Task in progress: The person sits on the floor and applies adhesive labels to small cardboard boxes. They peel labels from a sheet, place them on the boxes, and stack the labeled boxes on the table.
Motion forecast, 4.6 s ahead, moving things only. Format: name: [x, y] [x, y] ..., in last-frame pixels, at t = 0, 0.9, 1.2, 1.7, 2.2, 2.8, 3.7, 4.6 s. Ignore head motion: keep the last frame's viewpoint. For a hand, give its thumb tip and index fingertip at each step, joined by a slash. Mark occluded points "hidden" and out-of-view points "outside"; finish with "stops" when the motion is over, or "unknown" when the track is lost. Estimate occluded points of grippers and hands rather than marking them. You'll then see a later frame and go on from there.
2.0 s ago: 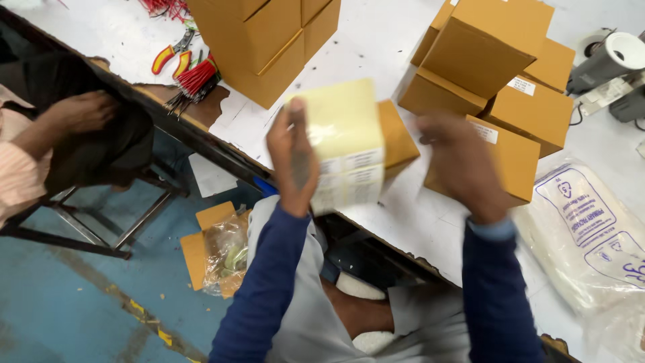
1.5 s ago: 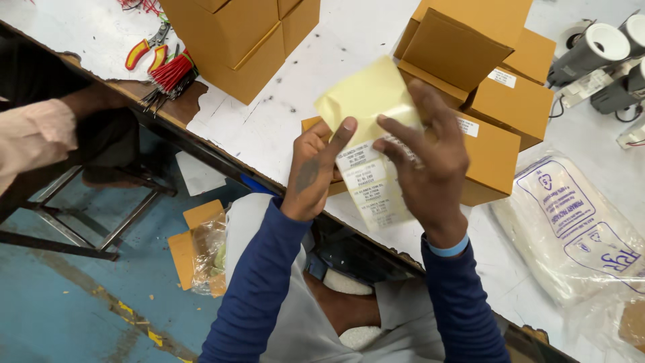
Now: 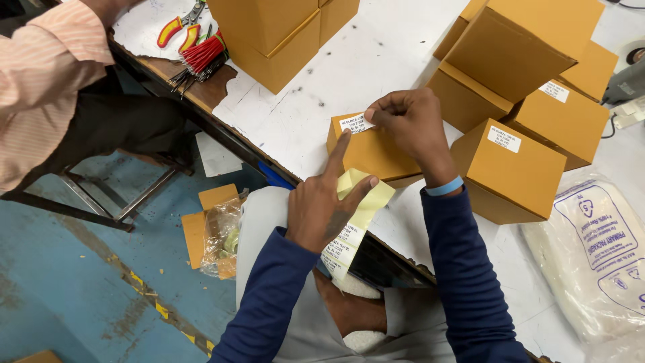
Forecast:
yellow label backing sheet: [351, 220] [354, 226] [362, 214] [363, 214] [364, 215] [363, 215] [365, 214] [359, 210]
left hand: [377, 180]/[343, 129] [385, 183]/[337, 125] [383, 184]/[324, 127] [383, 184]/[323, 127] [385, 186]/[325, 130] [385, 185]/[325, 131] [387, 186]/[326, 132] [386, 194]/[351, 141]
right hand: [369, 113]/[371, 113] [360, 116]/[381, 96] [364, 115]/[371, 96] [373, 122]/[372, 105] [374, 127]/[343, 120] [370, 124]/[346, 116] [359, 131]/[361, 123] [367, 138]/[364, 120]

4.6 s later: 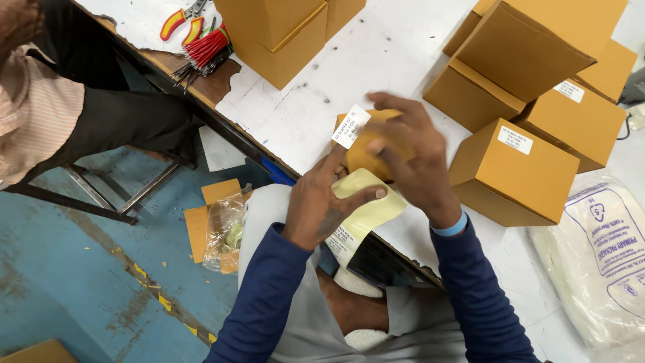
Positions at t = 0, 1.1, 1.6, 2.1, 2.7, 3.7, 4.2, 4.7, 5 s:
yellow label backing sheet: [361, 210] [358, 212] [359, 212] [363, 222] [360, 226] [369, 223] [375, 229] [374, 284] [317, 268]
small brown cardboard box: [373, 149] [373, 149] [373, 149] [377, 153] [433, 109] [460, 116] stops
small brown cardboard box: hidden hidden hidden hidden outside outside outside outside [385, 194]
white printed label: [351, 126] [363, 124] [359, 125] [363, 126] [427, 75] [453, 84] stops
left hand: [389, 194]/[354, 138] [384, 185]/[354, 130] [380, 183]/[351, 132] [380, 199]/[323, 140] [376, 214]/[349, 212] [377, 221]/[348, 216] [385, 221]/[361, 214] [373, 279]/[364, 257] [337, 219]/[342, 225]
right hand: [371, 136]/[368, 117] [373, 113]/[379, 118] [370, 118]/[392, 104] [386, 110]/[393, 103] [403, 99]/[435, 80] [357, 21]/outside unknown

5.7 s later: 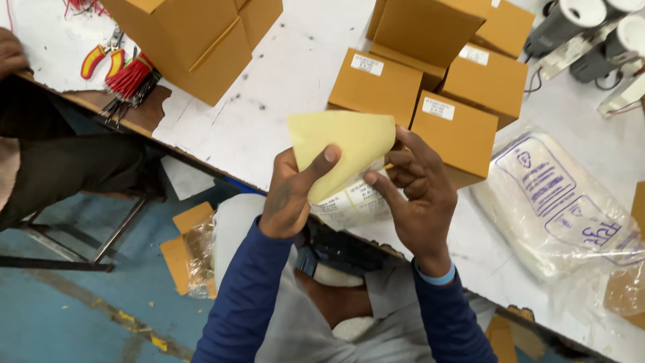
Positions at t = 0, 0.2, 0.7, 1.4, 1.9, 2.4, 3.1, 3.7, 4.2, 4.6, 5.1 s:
yellow label backing sheet: [345, 163] [337, 162] [306, 169] [315, 261] [315, 269] [323, 268] [321, 275] [315, 268] [326, 270] [327, 271] [237, 193]
small brown cardboard box: [340, 174] [344, 174] [344, 174] [344, 174] [344, 174] [342, 173] [351, 166] [415, 46] [401, 53] stops
small brown cardboard box: [173, 28] [173, 28] [173, 28] [173, 28] [173, 28] [173, 28] [173, 28] [173, 28] [173, 28] [182, 23] [292, 156]
white printed label: hidden [357, 167] [363, 169] [327, 151] [327, 151] [327, 150] [327, 145] outside [400, 5] stops
left hand: [334, 145]/[348, 144] [316, 132]/[328, 135] [310, 150]/[312, 146] [329, 228]/[313, 150] [328, 228]/[314, 150] [331, 223]/[290, 152] [326, 250]/[310, 237] [326, 247]/[314, 239] [333, 248]/[324, 233] [333, 244]/[323, 230] [220, 152]/[237, 153]
right hand: [370, 176]/[401, 131] [369, 174]/[384, 141] [390, 162]/[381, 156] [339, 141]/[334, 134] [347, 143]/[357, 115] [344, 143]/[355, 120] [329, 227]/[308, 160] [396, 105]/outside unknown

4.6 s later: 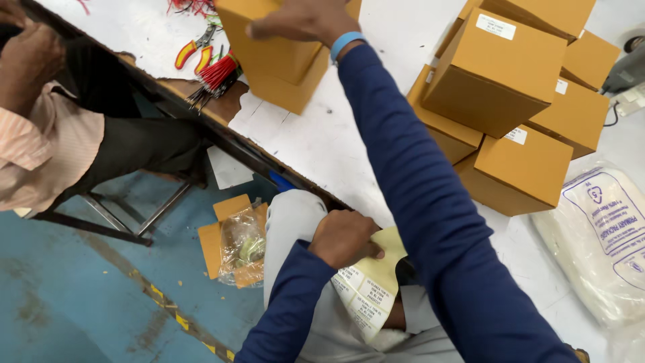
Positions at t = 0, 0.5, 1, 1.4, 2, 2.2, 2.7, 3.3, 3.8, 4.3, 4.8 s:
yellow label backing sheet: [371, 282] [306, 199] [378, 178] [387, 169] [364, 171] [364, 294] [378, 292] [379, 284] [383, 272] [377, 270] [366, 282]
small brown cardboard box: [277, 35] [364, 170] [434, 207] [434, 207] [434, 207] [434, 207] [434, 207] [434, 207] [422, 201] [427, 204] [420, 220]
white printed label: hidden hidden [400, 192] [406, 185] [434, 187] [432, 169] [404, 193] [398, 198] [399, 196] [399, 193] [397, 199]
left hand: [379, 256]/[368, 241] [297, 160]/[308, 161] [361, 132]/[357, 117] [383, 160]/[387, 161] [361, 159]/[345, 139] [373, 261]/[384, 220] [398, 277]/[392, 207] [386, 258]/[388, 201] [389, 247]/[391, 204] [380, 242]/[372, 187] [374, 250]/[361, 192]
right hand: [258, 40]/[280, 24] [356, 194]/[376, 141] [421, 178]/[458, 122] [418, 182]/[424, 158] [442, 178]/[448, 173] [447, 160]/[447, 156] [409, 183]/[412, 177] [403, 187]/[415, 166] [389, 199]/[414, 163] [422, 186]/[407, 165] [420, 190]/[418, 173]

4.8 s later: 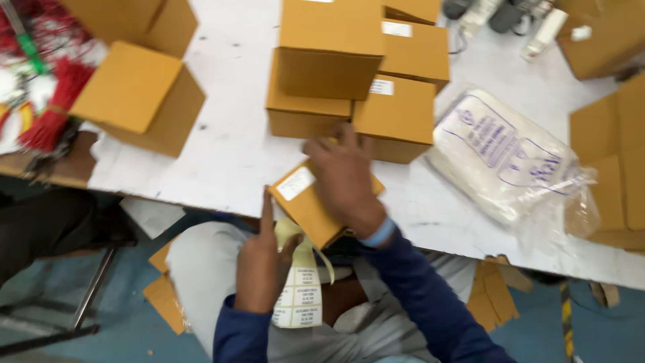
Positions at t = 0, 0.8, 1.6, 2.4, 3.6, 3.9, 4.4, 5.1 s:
yellow label backing sheet: [300, 274] [298, 285] [307, 271] [260, 221] [235, 200] [269, 289] [278, 283] [279, 282]
small brown cardboard box: [321, 197] [398, 205] [402, 39] stops
small brown cardboard box: [139, 98] [139, 98] [139, 98] [244, 155] [311, 192] stops
white printed label: [295, 184] [391, 171] hidden hidden hidden hidden hidden hidden
white printed label: hidden hidden hidden hidden [282, 158] [285, 176] stops
left hand: [299, 239]/[262, 190] [301, 246]/[288, 217] [306, 241]/[293, 238] [254, 196]/[246, 194] [175, 191]/[206, 178] [270, 246]/[272, 202] [276, 244]/[283, 180] [275, 244]/[285, 183]
right hand: [313, 167]/[305, 151] [418, 250]/[430, 165] unknown

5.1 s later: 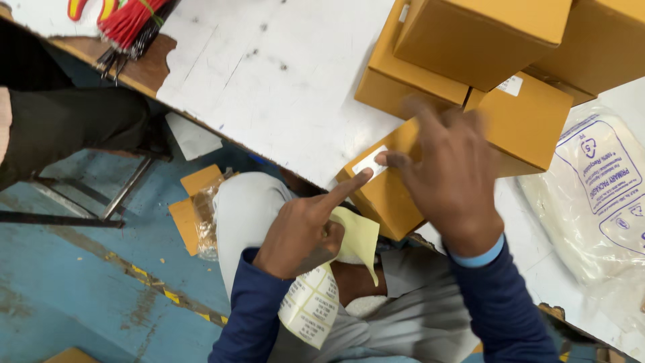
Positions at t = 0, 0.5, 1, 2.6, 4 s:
yellow label backing sheet: [328, 270] [338, 273] [340, 257] [357, 271] [349, 140]
small brown cardboard box: [391, 187] [386, 186] [410, 196] [579, 87] [579, 87]
small brown cardboard box: hidden hidden hidden outside [422, 158]
white printed label: [371, 164] [370, 173] [396, 182] [596, 19] [596, 19]
left hand: [330, 226]/[365, 167] [331, 220]/[360, 173] [330, 206]/[326, 168] [344, 239]/[340, 232] [342, 142]/[343, 127]
right hand: [391, 152]/[416, 106] [416, 155]/[411, 122] [394, 249]/[417, 198] outside [393, 184]/[402, 171]

